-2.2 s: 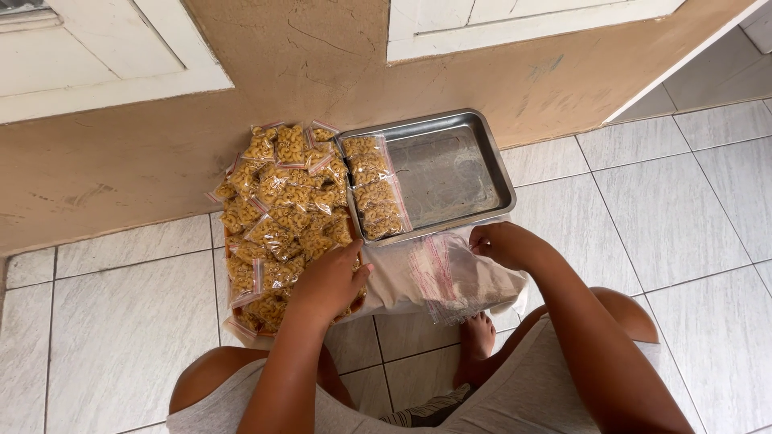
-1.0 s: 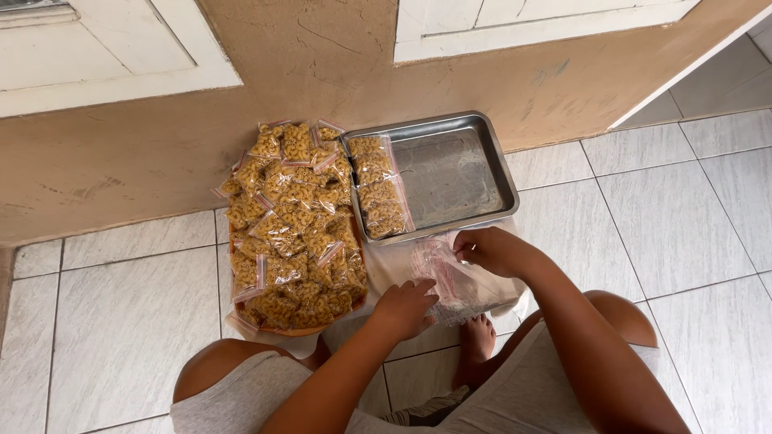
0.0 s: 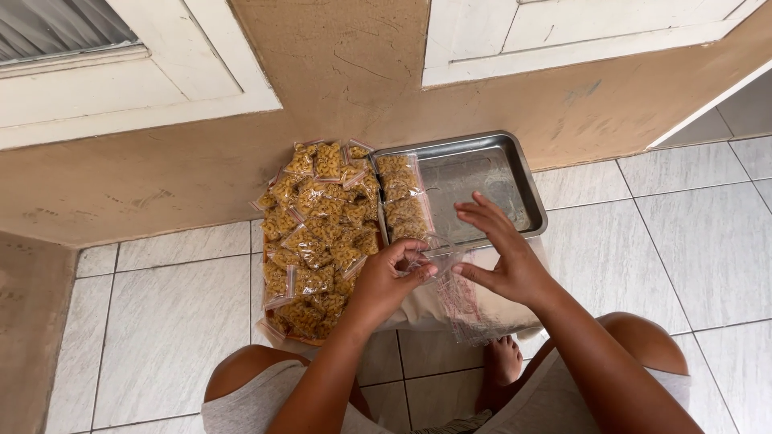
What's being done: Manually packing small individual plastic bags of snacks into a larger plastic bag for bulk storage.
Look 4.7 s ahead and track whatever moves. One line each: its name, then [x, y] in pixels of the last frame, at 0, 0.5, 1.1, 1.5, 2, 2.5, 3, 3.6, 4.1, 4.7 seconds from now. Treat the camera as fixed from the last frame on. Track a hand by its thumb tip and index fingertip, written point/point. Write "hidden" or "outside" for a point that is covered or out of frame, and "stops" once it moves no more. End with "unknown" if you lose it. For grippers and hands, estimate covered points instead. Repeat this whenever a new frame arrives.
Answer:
large clear zip bag: [452, 259] [444, 267] [442, 265] [442, 233] [441, 232] [452, 247] [450, 249] [449, 264] [430, 242] [247, 184]
left hand: [432, 272]/[427, 251] [429, 278]/[422, 250] [425, 269]/[416, 246] [417, 259]/[408, 234] [411, 252]/[410, 237] [408, 240]/[426, 231] [383, 235]/[416, 222] [399, 243]/[438, 231] [371, 235]/[411, 221] [154, 230]/[222, 178]
right hand: [450, 266]/[455, 218] [452, 285]/[457, 235] [448, 276]/[459, 269] [472, 236]/[475, 238] [470, 248]/[466, 242] [472, 255]/[459, 243] [478, 244]/[462, 250] [477, 258]/[462, 263] [534, 211]/[493, 207] [414, 267]/[409, 247]

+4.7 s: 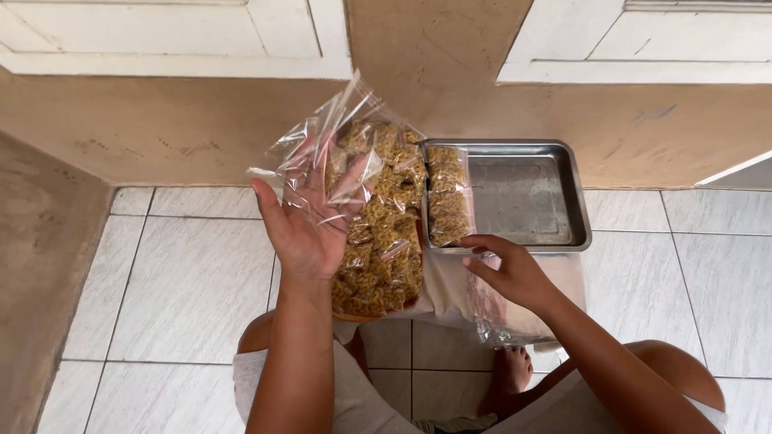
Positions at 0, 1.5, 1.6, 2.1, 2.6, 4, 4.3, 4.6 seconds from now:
large clear zip bag: [335, 151] [406, 192] [418, 201] [478, 242] [499, 259] [514, 265] [521, 270] [521, 268]
small yellow snack packet: hidden [506, 231] [518, 227] [553, 240] [537, 243] [498, 272] stops
left hand: [245, 180]/[309, 140] [340, 192]/[394, 177] [359, 195]/[412, 181] [419, 222]/[469, 217] [445, 235]/[481, 227] [480, 258]/[483, 244] [481, 259]/[489, 243] [482, 253]/[493, 239]
right hand: [466, 263]/[462, 243] [522, 229]/[511, 222] [537, 228]/[528, 218] [571, 245]/[563, 223] [561, 239]/[558, 218] [530, 267]/[517, 252] [527, 275]/[510, 262] [532, 275]/[517, 266]

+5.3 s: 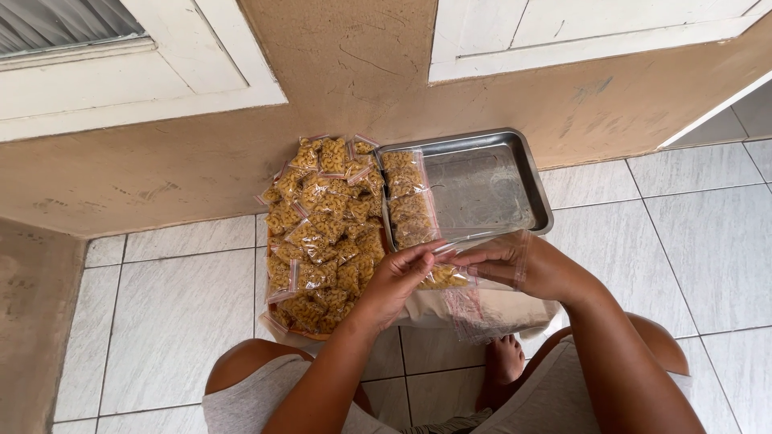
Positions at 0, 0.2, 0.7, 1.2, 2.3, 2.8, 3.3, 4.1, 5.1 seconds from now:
large clear zip bag: [468, 260] [464, 261] [438, 246] [440, 245] [471, 198] [414, 183] [243, 152] [209, 161] [293, 156]
small yellow snack packet: [443, 276] [440, 277] [429, 259] [430, 255] [452, 225] [406, 218] [268, 192] [235, 190] [315, 198]
small yellow snack packet: [281, 275] [281, 275] [281, 275] [281, 275] [281, 275] [281, 275] hidden hidden [458, 212]
left hand: [430, 258]/[442, 241] [424, 252]/[438, 237] [426, 256]/[417, 223] [427, 251]/[420, 226] [451, 240]/[441, 204] [382, 208]/[385, 182] [212, 196]/[229, 172] [171, 200]/[201, 174] [258, 197]/[283, 169]
right hand: [478, 272]/[458, 264] [476, 270]/[455, 262] [486, 256]/[463, 226] [465, 278]/[454, 226] [511, 207]/[488, 196] [452, 188]/[437, 179] [379, 211]/[371, 192] [303, 277]/[295, 270] [463, 224]/[455, 188]

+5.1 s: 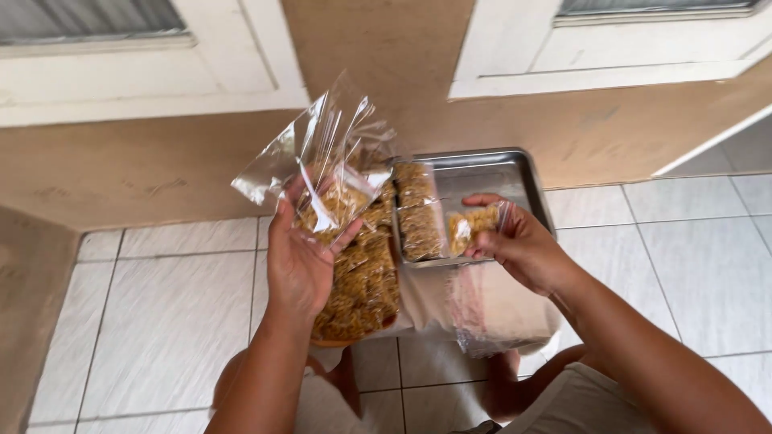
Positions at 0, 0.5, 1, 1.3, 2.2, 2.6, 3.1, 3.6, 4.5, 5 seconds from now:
large clear zip bag: [316, 163] [393, 184] [457, 231] [474, 243] [477, 260] [480, 265] [483, 273] [482, 272] [470, 260] [476, 260]
small yellow snack packet: [334, 205] [395, 222] [438, 262] [450, 272] [454, 286] [459, 285] [463, 294] [460, 295] [452, 285] [460, 288]
small yellow snack packet: [475, 227] [537, 221] [555, 216] [521, 238] [484, 251] [472, 266] [469, 273] [464, 271] [451, 264] [456, 269]
left hand: [280, 200]/[303, 174] [341, 212]/[367, 189] [398, 237]/[427, 215] [422, 246]/[446, 226] [455, 293]/[449, 251] [457, 297]/[447, 254] [462, 304]/[457, 266] [447, 281]/[448, 280] [441, 283]/[441, 265] [462, 282]/[461, 265]
right hand: [477, 239]/[469, 204] [534, 216]/[523, 206] [573, 200]/[547, 198] [550, 211]/[512, 223] [509, 252]/[487, 223] [507, 270]/[483, 244] [504, 273]/[480, 246] [492, 272]/[481, 254] [509, 269]/[494, 251] [501, 269]/[487, 266]

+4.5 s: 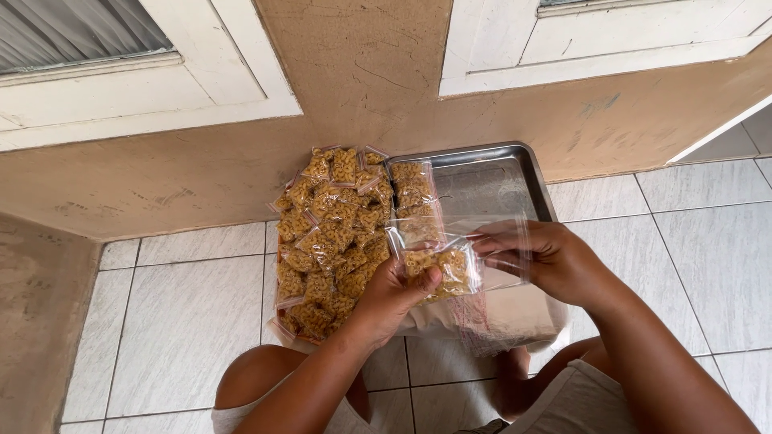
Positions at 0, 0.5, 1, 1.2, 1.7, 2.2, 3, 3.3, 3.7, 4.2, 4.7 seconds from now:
left hand: [432, 280]/[434, 261] [447, 278]/[448, 261] [437, 282]/[439, 266] [440, 276]/[438, 246] [433, 280]/[436, 266] [431, 272]/[438, 279] [435, 275]/[439, 270] [435, 273]/[438, 268] [444, 280]/[440, 246] [435, 259]/[442, 278] [438, 266]/[438, 281]
right hand: [496, 264]/[480, 246] [487, 264]/[473, 262] [491, 268]/[475, 263] [490, 273]/[473, 268] [486, 276]/[468, 272] [491, 274]/[470, 267] [492, 275]/[476, 269] [490, 261]/[479, 250] [481, 271]/[477, 257] [484, 270]/[479, 259] [485, 269]/[479, 263]

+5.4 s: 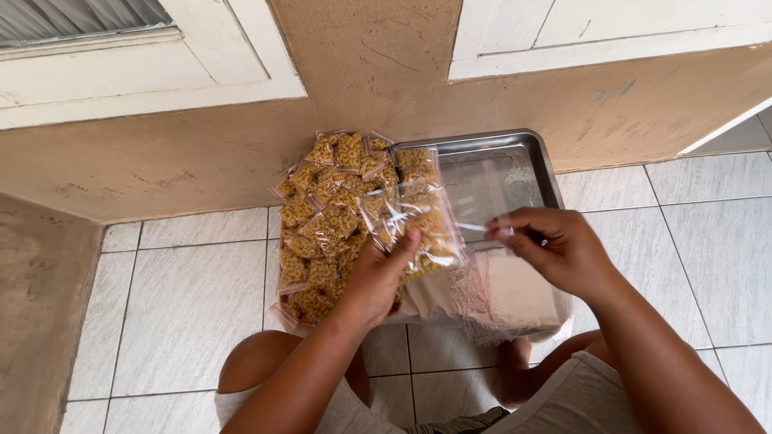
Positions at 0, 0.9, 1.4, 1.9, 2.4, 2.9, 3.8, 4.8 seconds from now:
large clear zip bag: [432, 227] [253, 162] [228, 158] [221, 153] [233, 157] [255, 161] [336, 184] [369, 197]
small yellow snack packet: [428, 256] [280, 204] [257, 201] [255, 198] [262, 201] [286, 202] [360, 224] [387, 231]
small yellow snack packet: [419, 227] [256, 178] [234, 176] [230, 174] [239, 176] [263, 176] [346, 197] [375, 206]
small yellow snack packet: hidden hidden hidden hidden hidden [387, 158] [508, 215] [526, 200]
left hand: [413, 234]/[427, 237] [236, 185]/[252, 179] [210, 187]/[226, 181] [198, 189]/[220, 173] [205, 189]/[220, 169] [231, 189]/[243, 178] [320, 195]/[318, 212] [335, 213]/[363, 200]
right hand: [501, 235]/[487, 227] [378, 269]/[371, 256] [353, 184]/[348, 174] [346, 147]/[338, 142] [332, 148]/[314, 140] [378, 167]/[387, 150] [504, 199]/[476, 195] [519, 189]/[501, 181]

